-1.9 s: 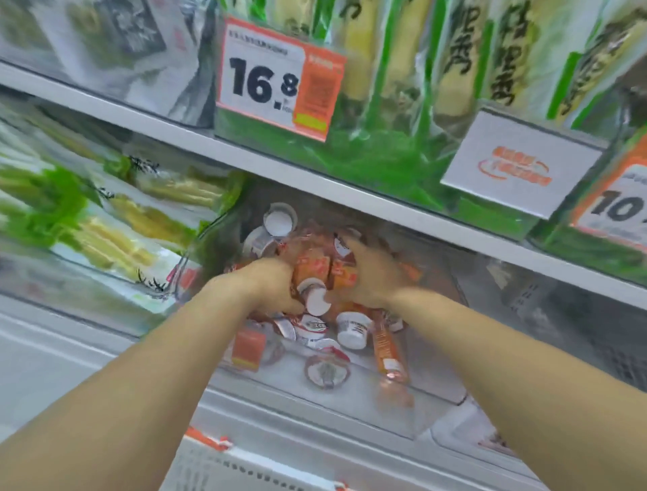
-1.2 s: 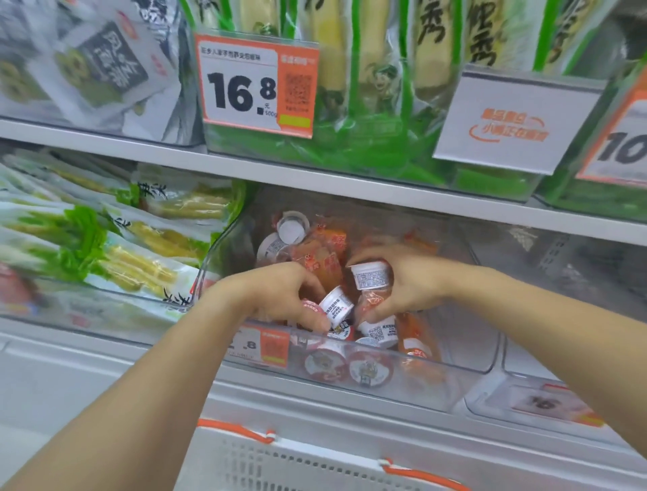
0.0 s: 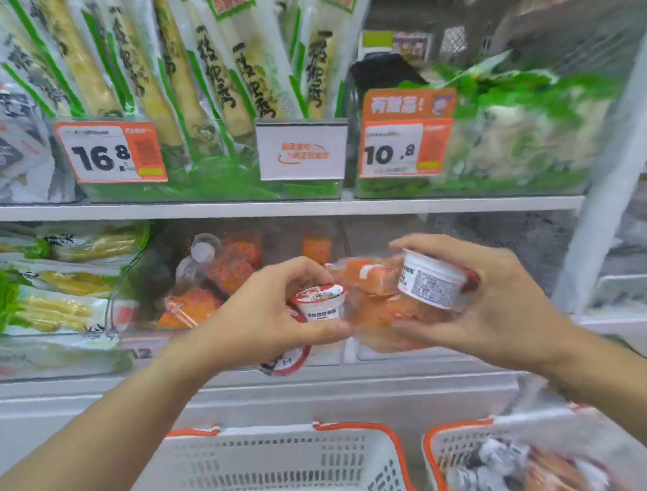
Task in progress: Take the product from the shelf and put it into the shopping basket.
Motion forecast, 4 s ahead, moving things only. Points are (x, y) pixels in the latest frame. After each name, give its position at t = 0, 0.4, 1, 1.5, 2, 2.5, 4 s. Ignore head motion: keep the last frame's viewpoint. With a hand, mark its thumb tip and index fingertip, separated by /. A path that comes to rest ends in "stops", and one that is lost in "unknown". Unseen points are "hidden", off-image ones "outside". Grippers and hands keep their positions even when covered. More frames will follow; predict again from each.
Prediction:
handful of small sauce cups: (313, 309) (564, 463) (576, 484) hidden hidden hidden hidden
bunch of orange packets with a white cup: (404, 292) (619, 468) hidden hidden hidden hidden hidden
orange snack packet: (189, 309) (189, 309) (189, 309) (198, 309) (207, 309) (212, 302) (238, 264)
bunch of red-lidded sauce cups: hidden hidden (262, 315) (262, 315) (251, 319) (269, 308) (299, 298)
left hand: (350, 335)/(337, 293) (582, 489)/(539, 446) (476, 384)/(472, 383) (230, 316)/(218, 284) (212, 312)/(201, 288) (215, 295)/(209, 265) (276, 262)/(274, 266)
right hand: (392, 332)/(390, 253) outside/(614, 460) (501, 386)/(489, 378) (264, 323)/(264, 285) (252, 334)/(222, 319) (271, 318)/(245, 292) (290, 286)/(307, 277)

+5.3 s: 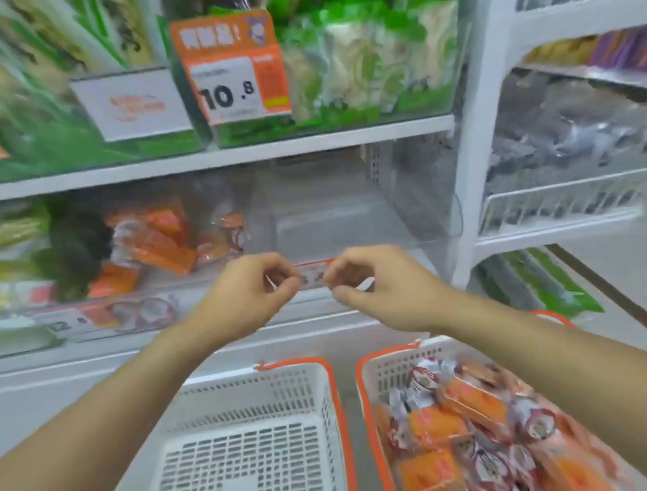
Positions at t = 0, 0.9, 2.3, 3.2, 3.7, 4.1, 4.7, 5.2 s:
handful of orange packets and a cup: (147, 248) (107, 236) (87, 257) (73, 269) outside (368, 384) (480, 386) (458, 387)
handful of orange snack packets: hidden hidden (88, 228) (84, 251) outside (448, 381) (561, 403) (534, 414)
left hand: (296, 283)/(296, 287) (146, 243)/(142, 242) (143, 249)/(140, 237) (136, 273)/(128, 260) (56, 238)/(59, 214) (382, 350)/(362, 339) (462, 381)/(456, 362) (314, 273)/(313, 282)
right hand: (339, 292)/(328, 288) (150, 256)/(138, 192) (133, 247)/(156, 206) (150, 270)/(140, 247) (109, 257)/(98, 215) (421, 354)/(415, 308) (572, 411)/(550, 350) (344, 273)/(340, 270)

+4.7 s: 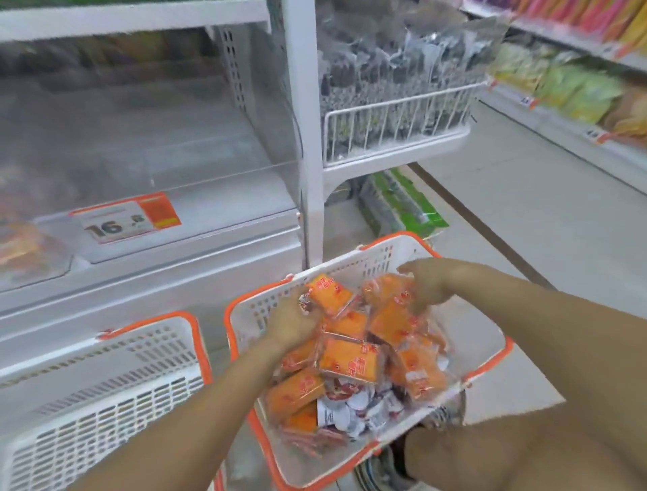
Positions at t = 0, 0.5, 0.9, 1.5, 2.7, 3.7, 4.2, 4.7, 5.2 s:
handful of orange packets and a cup: (329, 309) (255, 318) hidden hidden hidden hidden hidden hidden hidden
handful of orange snack packets: (394, 309) (317, 330) hidden hidden hidden hidden hidden hidden hidden
orange packet with a sauce cup: outside outside outside outside outside outside (253, 294) (357, 320) (322, 315)
orange snack packet: (4, 194) (4, 194) outside (9, 204) outside outside (312, 273) (390, 300) (368, 295)
left hand: (323, 307)/(320, 291) (93, 214)/(95, 226) outside outside outside outside (275, 300)/(271, 285) (367, 338)/(346, 293) (313, 327)/(298, 302)
right hand: (405, 313)/(397, 265) (115, 208)/(107, 204) outside outside outside outside (275, 335)/(273, 276) (388, 328)/(389, 285) (391, 317)/(383, 277)

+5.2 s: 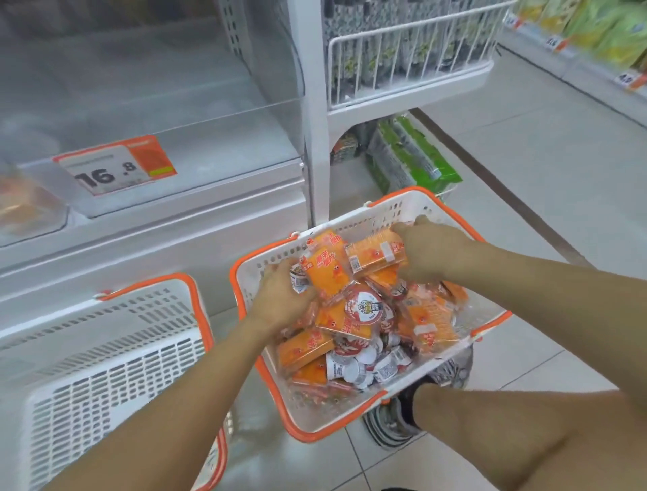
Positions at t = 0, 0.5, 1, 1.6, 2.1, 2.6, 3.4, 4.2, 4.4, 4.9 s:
pair of red-lidded sauce cups: hidden hidden outside outside outside outside outside (288, 288) (312, 284) (301, 288)
orange packet with a white cup: (16, 192) (16, 192) (16, 192) (7, 192) outside outside outside (331, 252) (373, 247) (396, 254)
left hand: (320, 282)/(304, 258) outside outside outside outside outside outside (291, 276)/(284, 269) (312, 270)/(306, 267) (292, 262)/(277, 250)
right hand: (401, 271)/(393, 231) outside (22, 189)/outside outside outside outside outside (319, 275)/(322, 231) (357, 250)/(360, 213) (406, 299)/(383, 221)

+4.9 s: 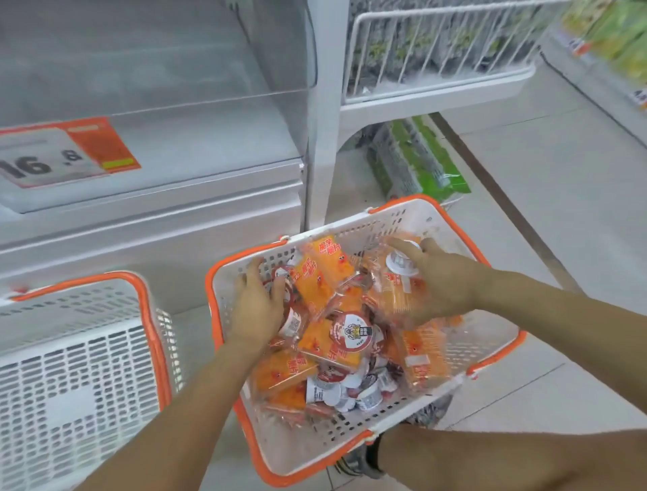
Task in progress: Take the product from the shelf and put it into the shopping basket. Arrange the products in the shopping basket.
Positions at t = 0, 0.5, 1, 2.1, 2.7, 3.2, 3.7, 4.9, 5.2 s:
pair of red-lidded sauce cups: (286, 304) (200, 324) stops
pair of orange snack packets: hidden (321, 296) (321, 296) (239, 324) (255, 354) (185, 310) (85, 447) (104, 447) (104, 447)
pair of orange snack packets: hidden hidden (407, 321) (335, 339) (332, 312) (280, 275) (148, 377) (127, 359) (127, 359)
orange snack packet: hidden hidden hidden hidden hidden hidden (191, 382) (222, 370) (210, 373)
handful of orange snack packets: hidden hidden hidden hidden hidden hidden (289, 349) (276, 298) (276, 339)
left hand: (278, 274)/(262, 257) (343, 311)/(333, 278) (335, 326)/(332, 298) (238, 339)/(241, 330) (247, 371)/(245, 362) (170, 333)/(163, 315) (56, 451)/(71, 454) (228, 364)/(223, 365) (189, 344)/(210, 348)
right hand: (404, 333)/(387, 238) (398, 324)/(399, 262) (407, 322)/(416, 296) (307, 413)/(332, 338) (330, 364)/(309, 315) (240, 343)/(233, 304) (55, 418)/(103, 447) (265, 289)/(287, 255) (261, 334)/(284, 308)

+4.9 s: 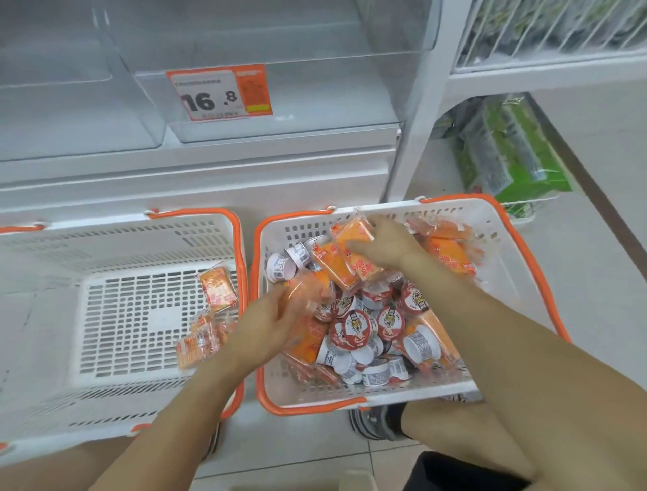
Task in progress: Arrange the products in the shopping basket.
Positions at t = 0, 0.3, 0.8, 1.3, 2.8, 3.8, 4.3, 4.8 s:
orange snack packet: (303, 296) (293, 296) (172, 270) hidden hidden hidden hidden hidden
handful of orange snack packets: (357, 246) (354, 278) (201, 285) hidden hidden hidden hidden hidden
orange snack packet: hidden hidden hidden (293, 291) (296, 275) (185, 336) stops
orange snack packet: hidden hidden (325, 260) hidden (325, 236) hidden hidden hidden
orange snack packet: (306, 344) (306, 344) (306, 344) (306, 344) (306, 344) (306, 344) (314, 346) (302, 307)
orange snack packet: hidden (449, 257) (449, 257) (449, 257) (449, 257) (449, 257) (441, 258) (434, 258)
left hand: (307, 294)/(299, 299) (277, 272)/(292, 281) (194, 260)/(183, 264) (204, 258)/(199, 239) (267, 246)/(276, 260) (290, 287)/(285, 278) (313, 369)/(321, 323) (287, 293)/(293, 283)
right hand: (344, 242)/(365, 219) (336, 278)/(357, 264) (197, 270)/(235, 248) (281, 260)/(304, 242) (334, 257)/(346, 247) (330, 304)/(335, 274) (406, 303)/(419, 247) (426, 278)/(419, 260)

